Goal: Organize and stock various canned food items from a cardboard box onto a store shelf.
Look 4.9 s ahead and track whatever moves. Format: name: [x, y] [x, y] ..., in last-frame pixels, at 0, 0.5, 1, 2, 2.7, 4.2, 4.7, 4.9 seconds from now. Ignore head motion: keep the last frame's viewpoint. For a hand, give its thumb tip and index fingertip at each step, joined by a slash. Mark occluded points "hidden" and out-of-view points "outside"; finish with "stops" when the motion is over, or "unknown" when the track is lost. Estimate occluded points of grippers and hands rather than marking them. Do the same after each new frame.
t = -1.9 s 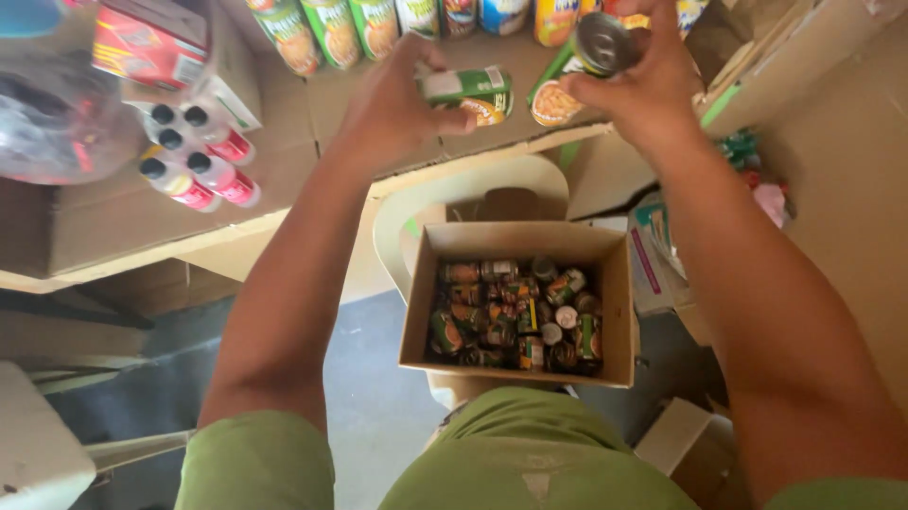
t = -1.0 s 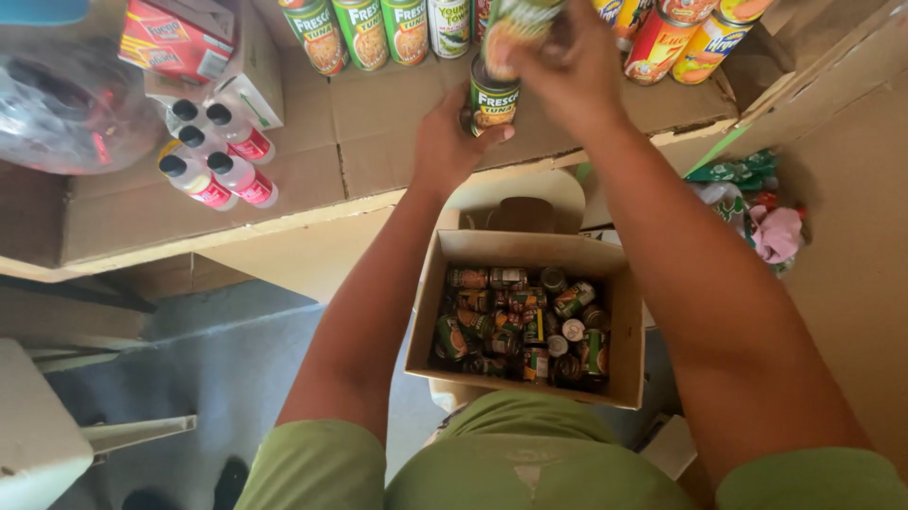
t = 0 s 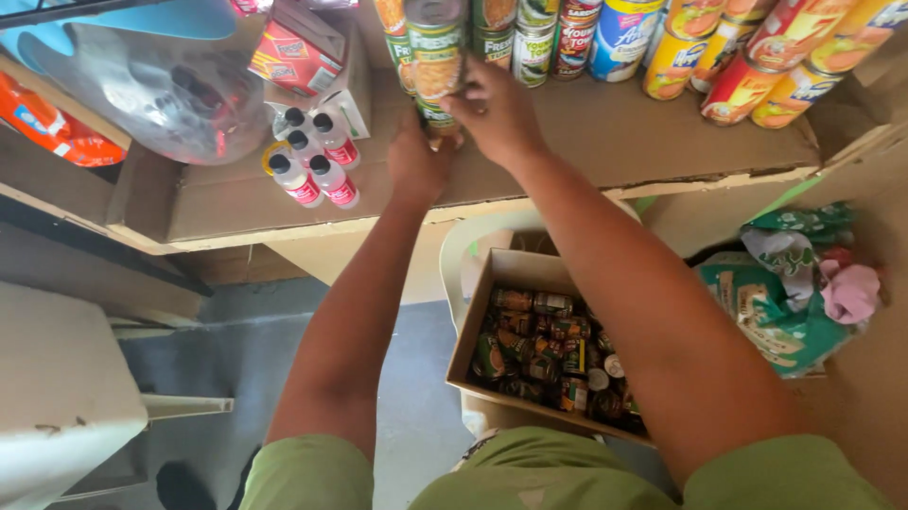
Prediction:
green Fresca tuna can: [437, 113] [381, 60] hidden hidden hidden [409, 68] stops
green Fresca tuna can: [436, 50] [386, 17] stops
green Fresca tuna can: [490, 356] [490, 356] [490, 356] [503, 354] hidden [540, 104] stops
green Fresca tuna can: hidden hidden hidden hidden [620, 346] [625, 109] [623, 60] [570, 48]
left hand: [459, 135]/[429, 112] [389, 76]/[355, 54] unknown
right hand: [443, 105]/[454, 54] [433, 135]/[437, 93] [552, 189]/[554, 176] [589, 388]/[589, 370] [606, 367]/[607, 360] [601, 138]/[652, 96] [599, 84]/[620, 54] [556, 70]/[580, 19]

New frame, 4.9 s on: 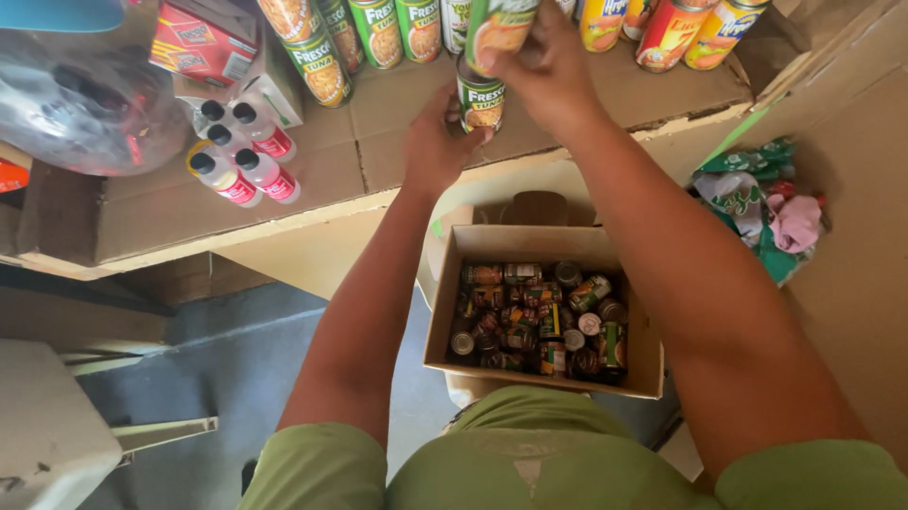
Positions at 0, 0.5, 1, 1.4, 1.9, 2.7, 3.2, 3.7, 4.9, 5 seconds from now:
green Fresca tuna can: [481, 99] [479, 106] [397, 68] [388, 56] hidden hidden hidden hidden hidden hidden
green Fresca tuna can: [501, 31] [479, 29] outside outside hidden hidden hidden hidden hidden hidden
green Fresca tuna can: [484, 275] [484, 275] [484, 275] [484, 275] [484, 275] [484, 275] [474, 261] [481, 258] [513, 315] [551, 314]
left hand: [490, 133]/[465, 84] [489, 130]/[461, 82] [403, 86]/[375, 56] [391, 88]/[359, 52] [367, 92]/[359, 95] [524, 305]/[517, 295] [523, 276]/[531, 251] [518, 271]/[519, 247] [550, 289]/[526, 314] [570, 277]/[563, 310]
right hand: [488, 57]/outside [470, 81]/[494, 12] [427, 127]/[436, 60] [407, 126]/[415, 54] [411, 144]/[414, 92] [569, 331]/[570, 318] [569, 327]/[571, 315] [568, 332]/[570, 320] [570, 314]/[574, 306] [576, 304]/[579, 298]

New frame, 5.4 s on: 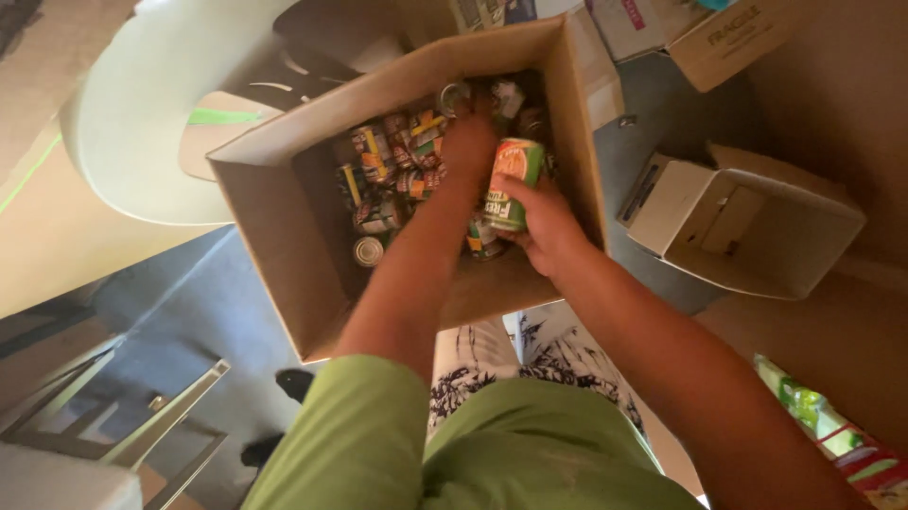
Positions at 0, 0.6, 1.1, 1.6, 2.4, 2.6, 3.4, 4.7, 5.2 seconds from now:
green Fresca tuna can: [502, 102] [477, 141] [346, 201] outside outside outside outside hidden hidden
green Fresca tuna can: [512, 184] [521, 179] [411, 208] outside outside hidden hidden hidden hidden
left hand: [499, 125]/[485, 94] [472, 153]/[466, 147] [347, 257]/[346, 193] outside outside outside outside [47, 233]/outside [439, 252]/[429, 228]
right hand: [503, 179]/[502, 173] [521, 169]/[507, 175] [428, 238]/[405, 186] outside outside unknown

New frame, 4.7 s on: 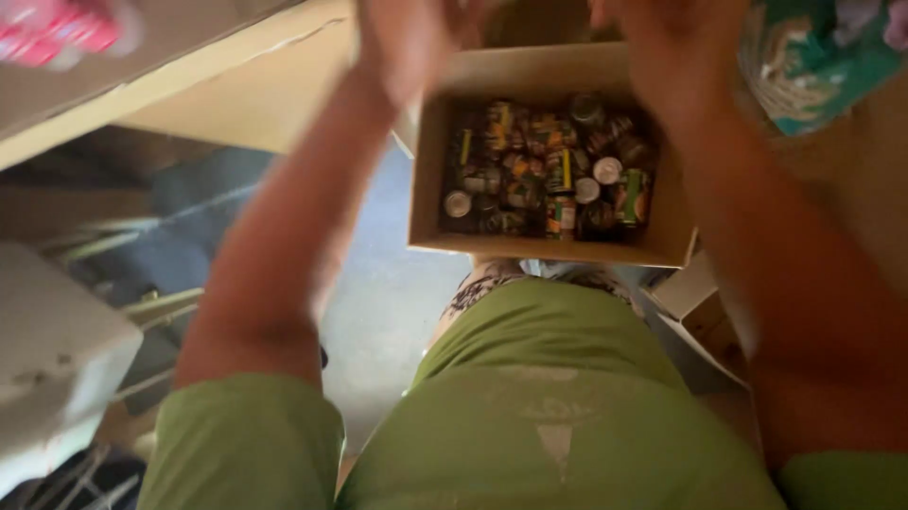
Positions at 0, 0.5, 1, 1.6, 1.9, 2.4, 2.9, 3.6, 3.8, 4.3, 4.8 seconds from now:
green Fresca tuna can: [633, 197] hidden hidden hidden [611, 178] [623, 181] [629, 190] [589, 219] [590, 222] [599, 223] [588, 222]
left hand: [488, 31]/[485, 7] [565, 212]/[559, 193] [556, 205]/[579, 175] [504, 195]/[507, 168] [516, 201]/[495, 188] [513, 220]/[499, 214] [518, 165]/[505, 166] [579, 145]/[566, 105] [562, 154]/[548, 121] [613, 174]/[633, 170] [581, 194]/[576, 163]
right hand: [597, 2]/[605, 1] [610, 197]/[619, 172] [605, 215]/[608, 192] [611, 198]/[608, 178] [588, 186]/[616, 155] [605, 174]/[621, 157] [609, 177]/[623, 164] [579, 251]/[585, 211] [582, 253]/[584, 210] [597, 236]/[591, 211] [586, 242]/[579, 215]

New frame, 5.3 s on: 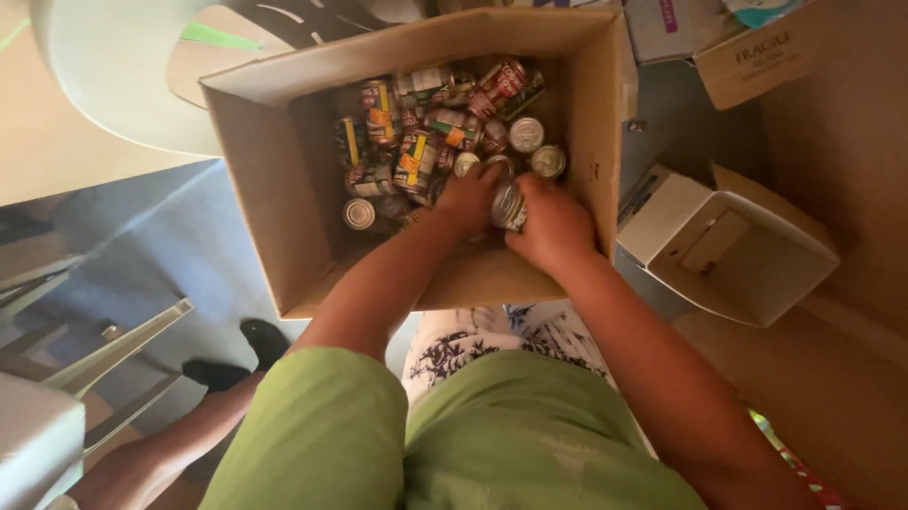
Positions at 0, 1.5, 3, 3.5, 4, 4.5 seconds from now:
green Fresca tuna can: hidden [412, 229] outside outside outside outside
green Fresca tuna can: [522, 207] [526, 192] outside hidden hidden hidden
left hand: [488, 220]/[504, 177] [430, 242]/[406, 212] unknown
right hand: [512, 234]/[522, 186] [499, 188]/[526, 157] outside unknown

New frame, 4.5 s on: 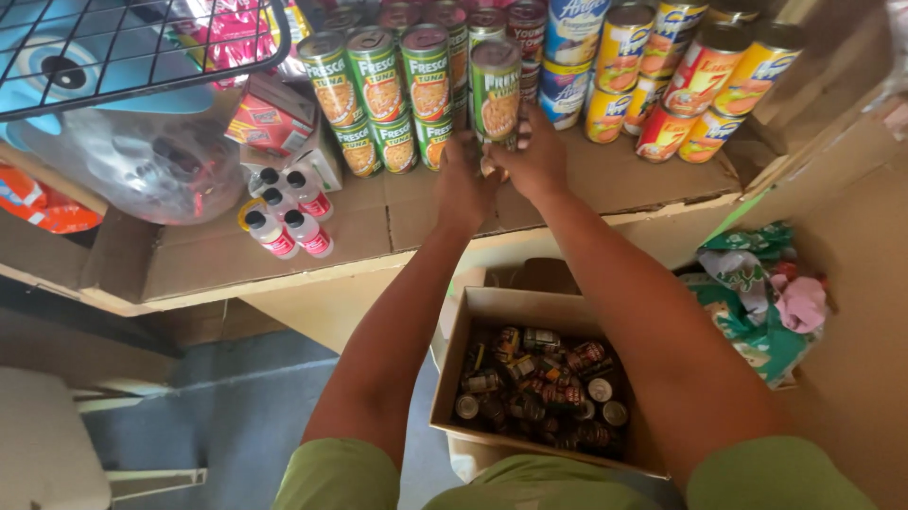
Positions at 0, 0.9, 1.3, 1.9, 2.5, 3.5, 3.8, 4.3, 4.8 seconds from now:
green Fresca tuna can: [495, 153] hidden hidden hidden hidden hidden hidden [470, 127] [470, 127]
green Fresca tuna can: [495, 92] hidden hidden hidden hidden hidden hidden [464, 77] [464, 77]
green Young's Town sardine can: hidden hidden hidden [514, 386] [537, 377] [615, 382] [615, 319] [591, 143] [586, 154]
green Young's Town sardine can: [541, 340] [541, 340] [541, 340] [541, 340] [541, 340] [552, 357] [564, 328] [518, 146] [525, 156]
left hand: [502, 168]/[470, 132] [502, 207]/[502, 202] [544, 351]/[546, 338] [521, 388]/[520, 361] [533, 371]/[531, 374] [536, 369]/[536, 342] [568, 347]/[569, 303] [540, 175]/[506, 125] [541, 186]/[492, 119]
right hand: [487, 147]/[515, 104] [564, 216]/[571, 216] [586, 358]/[586, 348] [589, 419]/[588, 394] [573, 404]/[574, 389] [607, 369]/[604, 365] [608, 318]/[616, 292] [560, 175]/[619, 103] [573, 191]/[598, 133]

